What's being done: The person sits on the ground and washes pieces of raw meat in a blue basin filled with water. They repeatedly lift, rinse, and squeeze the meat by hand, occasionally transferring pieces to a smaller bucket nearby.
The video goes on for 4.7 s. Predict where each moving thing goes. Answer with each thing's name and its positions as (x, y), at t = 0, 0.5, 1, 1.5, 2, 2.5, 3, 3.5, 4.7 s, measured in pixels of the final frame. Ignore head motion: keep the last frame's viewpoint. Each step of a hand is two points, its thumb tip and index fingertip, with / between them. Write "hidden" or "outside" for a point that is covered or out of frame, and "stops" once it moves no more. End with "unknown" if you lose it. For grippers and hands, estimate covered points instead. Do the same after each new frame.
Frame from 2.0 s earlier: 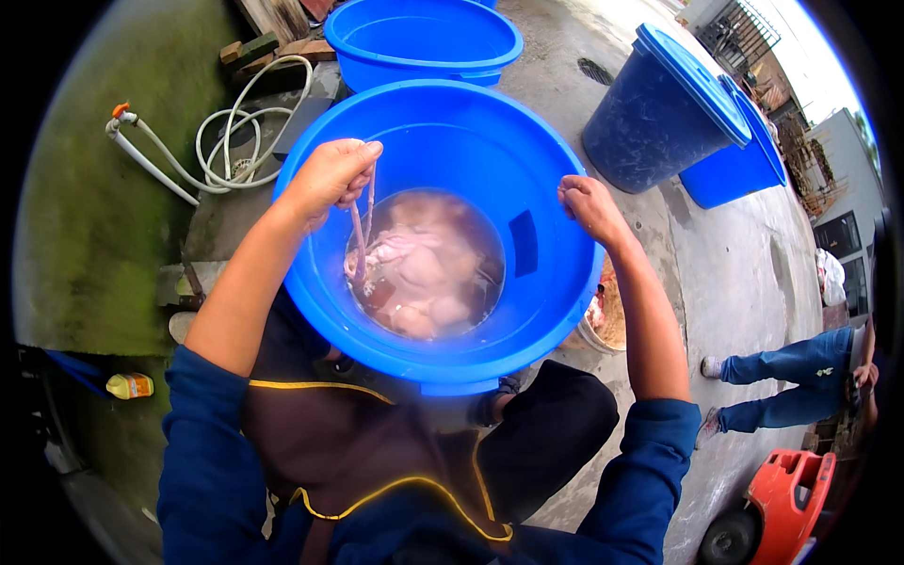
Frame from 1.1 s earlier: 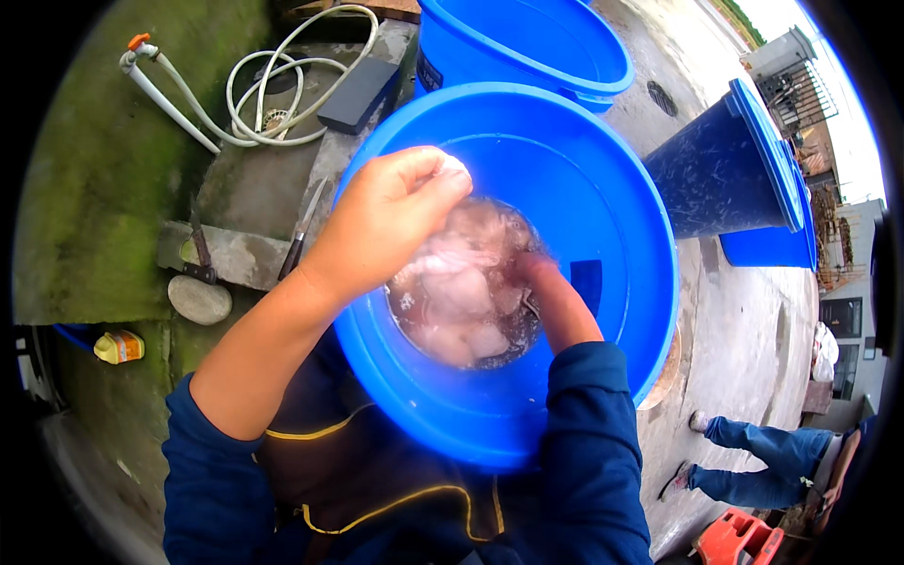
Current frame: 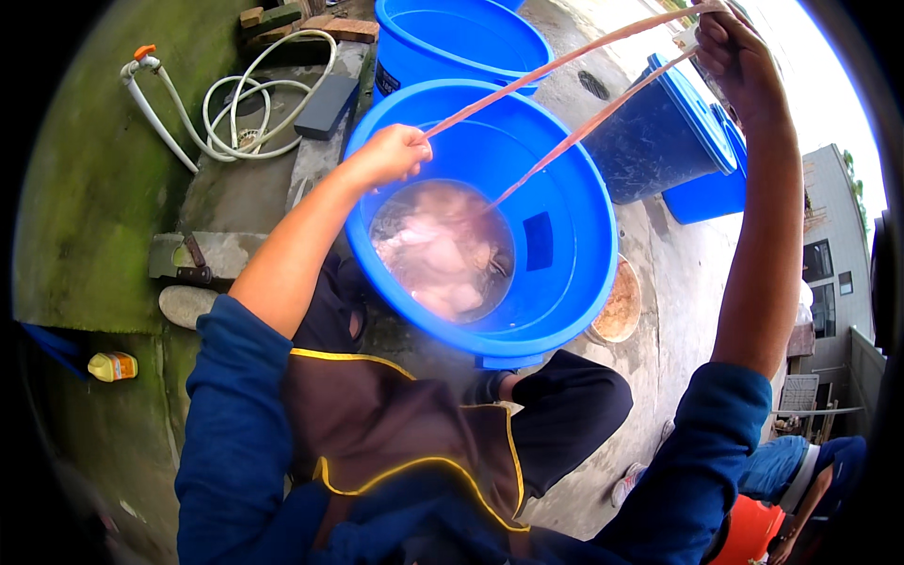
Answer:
long pink raw intestine: (565, 99) (580, 148) (579, 182) (581, 141) (483, 215) (578, 137) (550, 164) (490, 187) (467, 202)
left hand: (428, 150)/(428, 160) (449, 214)/(447, 213) (535, 212)/(545, 193) (434, 152)/(431, 161) (510, 186)/(502, 182) (476, 177)/(468, 184) (465, 158)/(456, 168) (483, 180)/(476, 184) (478, 167)/(481, 176)
right hand: (692, 31)/(686, 23) (702, 64)/(695, 54) (658, 113)/(623, 119) (755, 124)/(736, 103) (510, 215)/(504, 172) (688, 130)/(674, 130) (683, 140)/(659, 129) (513, 193)/(500, 199) (506, 225)/(499, 201)

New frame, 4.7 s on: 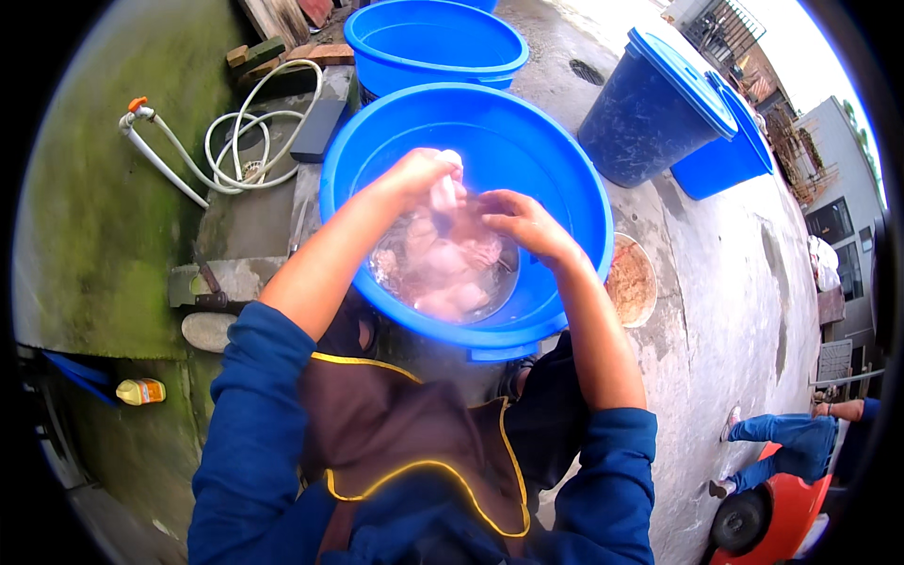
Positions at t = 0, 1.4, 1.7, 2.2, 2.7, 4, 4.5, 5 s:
long pink raw intestine: (449, 201) (494, 222) (483, 233) (486, 222) (497, 230) (502, 211) (482, 209) (476, 217)
left hand: (456, 165)/(460, 173) (495, 221)/(496, 225) (497, 216)/(496, 225) (495, 197)/(498, 201) (502, 220)/(496, 225) (517, 206)/(527, 201) (490, 187)/(487, 205) (493, 207)/(491, 215)
right hand: (489, 218)/(483, 196) (515, 220)/(505, 215) (507, 242)/(499, 222) (513, 226)/(500, 227) (520, 220)/(509, 220) (528, 205)/(528, 208) (519, 216)/(509, 208) (490, 227)/(480, 214)

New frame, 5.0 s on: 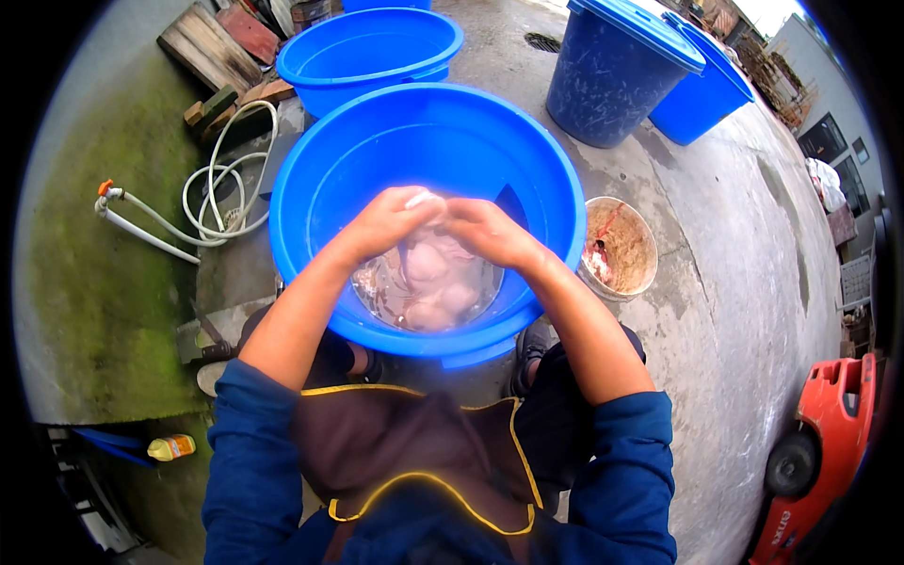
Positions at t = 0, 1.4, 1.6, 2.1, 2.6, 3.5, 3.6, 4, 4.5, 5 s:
long pink raw intestine: (427, 219) (404, 201) (407, 195) (428, 213) (441, 217) (457, 218) (464, 217) (468, 216) (455, 195) (440, 215)
left hand: (440, 205)/(443, 213) (408, 187)/(411, 193) (415, 180)/(418, 186) (439, 185)/(440, 185) (441, 188)/(445, 184) (446, 246)/(455, 230) (453, 253)/(464, 237) (454, 241)/(474, 216) (449, 198)/(452, 198) (451, 184)/(449, 195)
right hand: (444, 225)/(432, 215) (616, 238)/(629, 228) (632, 184)/(626, 187) (448, 210)/(444, 205) (452, 206)/(445, 196) (468, 222)/(459, 211) (478, 220)/(469, 215) (483, 209)/(474, 219) (478, 200)/(458, 198) (446, 233)/(434, 214)

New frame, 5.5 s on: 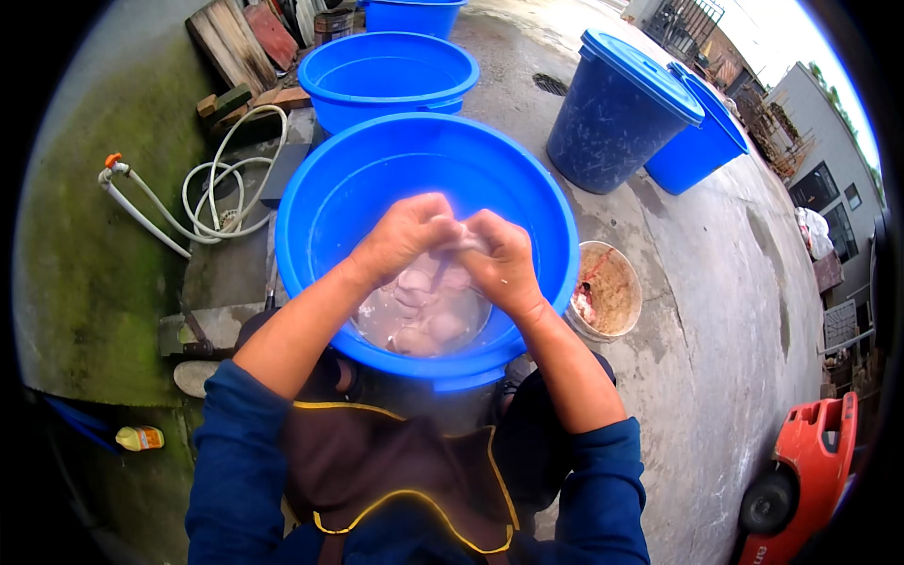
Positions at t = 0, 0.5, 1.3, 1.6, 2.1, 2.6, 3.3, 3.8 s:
long pink raw intestine: (459, 244) (477, 223) (439, 232) (444, 230) (454, 232) (447, 237) (453, 244) (467, 232)
left hand: (461, 223)/(445, 229) (465, 252)/(471, 216) (428, 221)/(424, 227) (437, 222)/(432, 223) (458, 233)/(453, 229) (436, 237)/(437, 234) (447, 239)/(448, 238) (464, 253)/(463, 235)
right hand: (456, 246)/(461, 237) (479, 218)/(482, 216) (445, 245)/(451, 225) (447, 226)/(455, 219) (454, 226)/(449, 226) (445, 231)/(451, 237) (452, 250)/(453, 242) (468, 224)/(467, 219)

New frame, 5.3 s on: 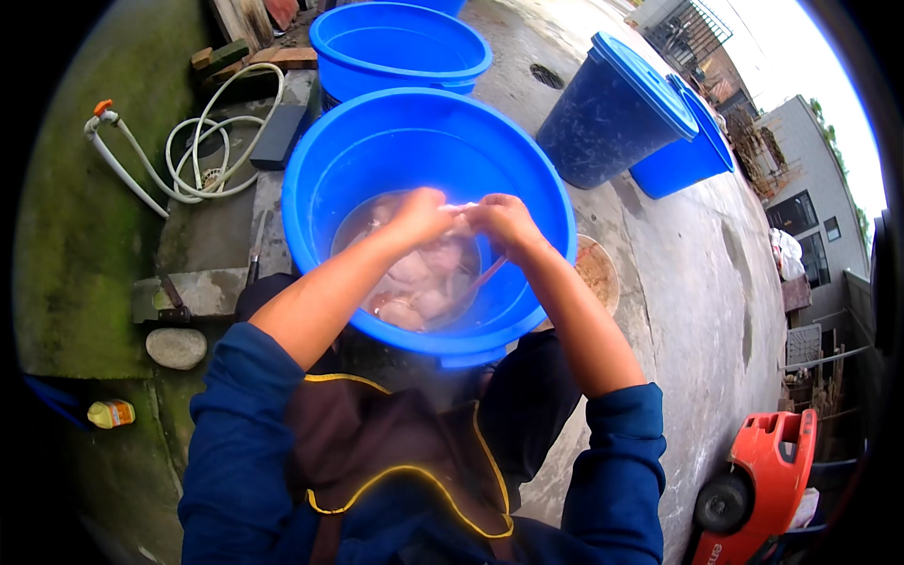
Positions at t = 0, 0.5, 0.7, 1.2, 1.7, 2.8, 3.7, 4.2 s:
long pink raw intestine: (459, 218) (450, 218) (448, 225) (449, 208) (445, 226) (440, 242) (457, 200) (458, 211)
left hand: (454, 217)/(448, 220) (449, 216)/(447, 225) (444, 221)/(442, 229) (438, 203)/(434, 202) (443, 214)/(436, 219) (439, 231)/(432, 232) (459, 183)/(467, 191) (460, 187)/(467, 194)
right hand: (470, 216)/(469, 221) (454, 212)/(454, 215) (457, 214)/(452, 218) (450, 196)/(458, 196) (443, 218)/(453, 215) (434, 237)/(440, 237) (456, 182)/(454, 188) (458, 209)/(452, 217)

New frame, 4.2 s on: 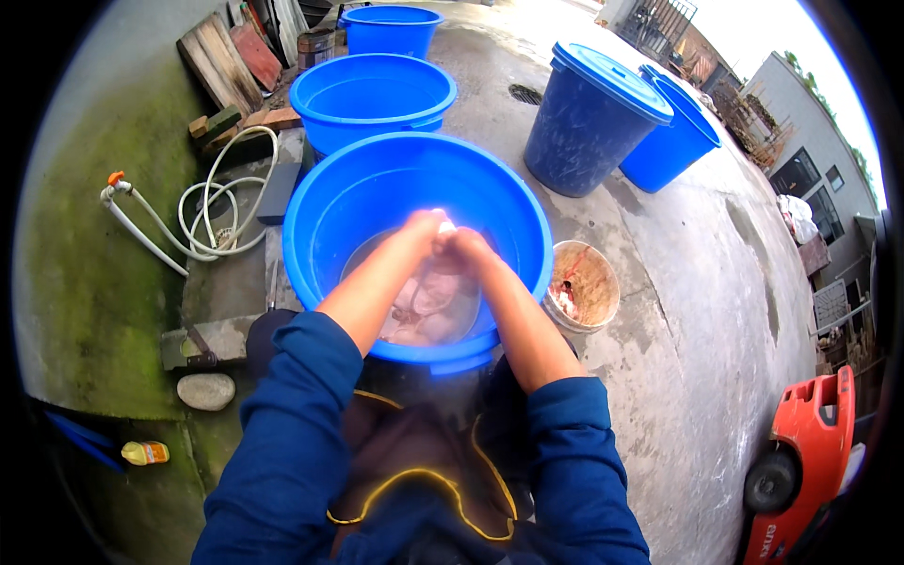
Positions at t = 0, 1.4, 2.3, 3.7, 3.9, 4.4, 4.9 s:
long pink raw intestine: (444, 237) (442, 235) (405, 222) (432, 214) (431, 215) (422, 229) (433, 221)
left hand: (442, 216)/(450, 221) (444, 217)/(455, 222) (400, 198)/(402, 207) (432, 199)/(440, 209) (425, 196)/(433, 207) (395, 182)/(401, 191) (417, 218)/(421, 232)
right hand: (443, 236)/(439, 244) (445, 215)/(445, 216) (422, 226)/(421, 233) (447, 219)/(441, 196) (450, 217)/(450, 191) (443, 260)/(440, 263) (455, 187)/(449, 196)

